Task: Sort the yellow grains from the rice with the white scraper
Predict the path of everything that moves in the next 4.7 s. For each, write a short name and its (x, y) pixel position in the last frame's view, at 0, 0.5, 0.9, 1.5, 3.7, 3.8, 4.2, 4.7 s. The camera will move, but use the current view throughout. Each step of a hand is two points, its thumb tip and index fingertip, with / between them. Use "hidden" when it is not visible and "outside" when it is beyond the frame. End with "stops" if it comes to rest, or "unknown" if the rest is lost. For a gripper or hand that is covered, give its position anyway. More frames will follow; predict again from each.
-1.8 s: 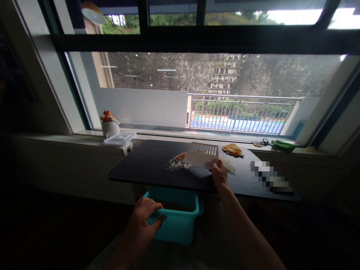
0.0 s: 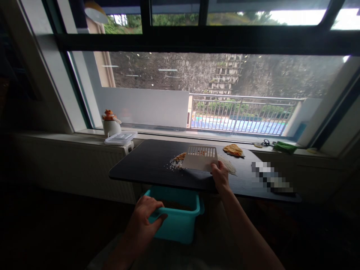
white slotted scraper: (200, 158) (198, 157) (196, 157) (189, 162) (189, 149) (188, 150) (194, 155) (196, 156)
pile of rice and yellow grains: (181, 160) (179, 161) (221, 163) (217, 160) (215, 160) (215, 160) (220, 162) (222, 162)
right hand: (212, 163)/(211, 161) (209, 162)/(208, 160) (208, 162)/(206, 160) (203, 164)/(201, 161) (198, 153)/(197, 152) (198, 154)/(197, 153) (204, 159)/(203, 158) (207, 160)/(206, 159)

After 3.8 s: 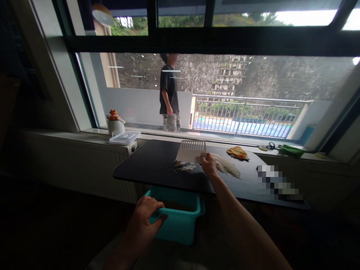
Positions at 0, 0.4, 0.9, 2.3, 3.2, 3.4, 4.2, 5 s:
white slotted scraper: (192, 151) (198, 156) (200, 158) (193, 155) (171, 153) (162, 155) (178, 160) (224, 158)
teal plastic tub: (174, 215) (174, 216) (175, 216) (174, 215) (150, 208) (143, 208) (159, 210) (185, 220)
pile of rice and yellow grains: (219, 162) (224, 165) (226, 165) (221, 164) (209, 162) stops
left hand: (164, 212)/(165, 211) (165, 212)/(165, 212) (166, 214)/(166, 214) (164, 213)/(164, 212) (141, 210)/(143, 207) (133, 208)/(135, 205) (150, 209)/(150, 207) (175, 215)/(175, 214)
right hand: (201, 156)/(200, 155) (209, 161)/(207, 160) (211, 163)/(210, 161) (204, 158)/(203, 157) (182, 159)/(181, 157) (173, 163)/(173, 159) (188, 171)/(185, 167) (233, 169)/(233, 165)

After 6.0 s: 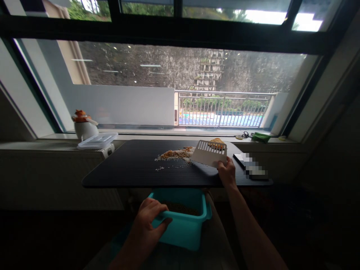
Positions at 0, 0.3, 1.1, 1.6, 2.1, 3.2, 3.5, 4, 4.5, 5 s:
white slotted scraper: (210, 154) (210, 154) (208, 155) (209, 155) (207, 156) (205, 157) (206, 148) (198, 152) (198, 152) (194, 158)
pile of rice and yellow grains: (183, 155) (182, 155) (181, 155) (181, 155) (180, 155) (176, 154) (184, 155) (176, 156) (174, 158) (169, 158)
right hand: (219, 161)/(221, 156) (219, 160)/(220, 155) (217, 160)/(218, 155) (219, 160)/(220, 156) (218, 161)/(219, 156) (217, 165)/(218, 162) (215, 152)/(216, 149) (206, 158)/(206, 156) (207, 159)/(207, 157) (206, 162)/(206, 158)

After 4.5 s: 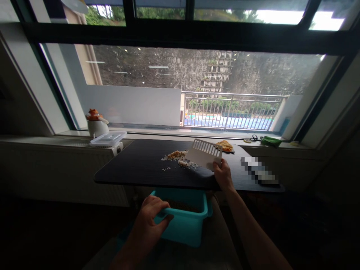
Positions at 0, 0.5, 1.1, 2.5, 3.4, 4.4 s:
white slotted scraper: (205, 154) (200, 159) (205, 157) (210, 169) (207, 158) (200, 157)
teal plastic tub: (181, 216) (181, 216) (180, 216) (187, 221) (184, 218) (176, 215)
left hand: (170, 213)/(170, 211) (169, 212)/(170, 212) (169, 213)/(170, 213) (176, 217)/(176, 216) (173, 215)/(173, 215) (167, 213)/(167, 212)
right hand: (214, 161)/(214, 159) (213, 164)/(213, 160) (217, 163)/(217, 159) (226, 171)/(224, 166) (219, 161)/(218, 158) (213, 161)/(212, 157)

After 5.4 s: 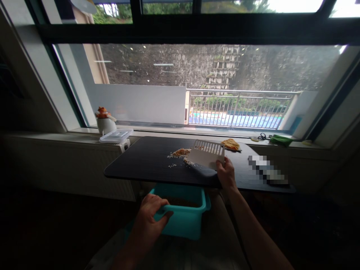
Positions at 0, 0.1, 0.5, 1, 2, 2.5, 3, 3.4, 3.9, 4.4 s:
white slotted scraper: (206, 154) (206, 154) (206, 153) (206, 154) (204, 154) (202, 155) (177, 163) (198, 157) (232, 151) (223, 151)
teal plastic tub: (179, 210) (179, 210) (179, 210) (179, 210) (179, 210) (180, 210) (155, 208) (165, 210) (184, 211) (186, 214)
pile of rice and yellow grains: (183, 154) (183, 155) (183, 155) (182, 155) (181, 155) (180, 155) (207, 155) (207, 155) (207, 155) (197, 155)
left hand: (170, 209)/(170, 208) (169, 208)/(169, 207) (170, 209)/(170, 208) (170, 209)/(170, 207) (170, 209)/(170, 206) (169, 209)/(170, 206) (145, 208)/(147, 205) (157, 209)/(156, 206) (174, 208)/(174, 207) (176, 210)/(176, 209)
right hand: (217, 160)/(217, 156) (217, 160)/(217, 157) (216, 158)/(216, 156) (217, 159)/(217, 156) (216, 159)/(216, 155) (215, 159)/(214, 156) (191, 168)/(192, 165) (211, 166)/(211, 164) (242, 159)/(241, 158) (232, 156)/(232, 154)

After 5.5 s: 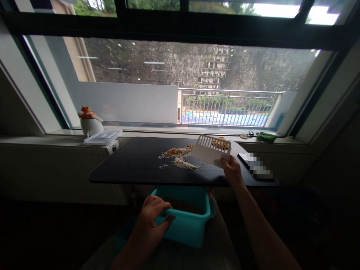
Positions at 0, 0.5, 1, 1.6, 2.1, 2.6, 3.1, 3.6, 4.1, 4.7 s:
white slotted scraper: (211, 151) (216, 159) (215, 159) (215, 160) (214, 160) (209, 152) (207, 155) (205, 156) (204, 156) (202, 155)
teal plastic tub: (183, 215) (189, 219) (190, 218) (190, 218) (190, 218) (187, 216) (184, 215) stops
left hand: (171, 212)/(172, 212) (177, 218)/(178, 217) (178, 218)/(178, 217) (177, 217)/(178, 216) (178, 217)/(178, 216) (175, 216)/(176, 215) (173, 213)/(173, 213) stops
right hand: (221, 158)/(221, 157) (229, 163)/(228, 159) (229, 163)/(227, 160) (230, 163)/(229, 160) (230, 162)/(228, 160) (218, 157)/(219, 151) (217, 159)/(217, 154) stops

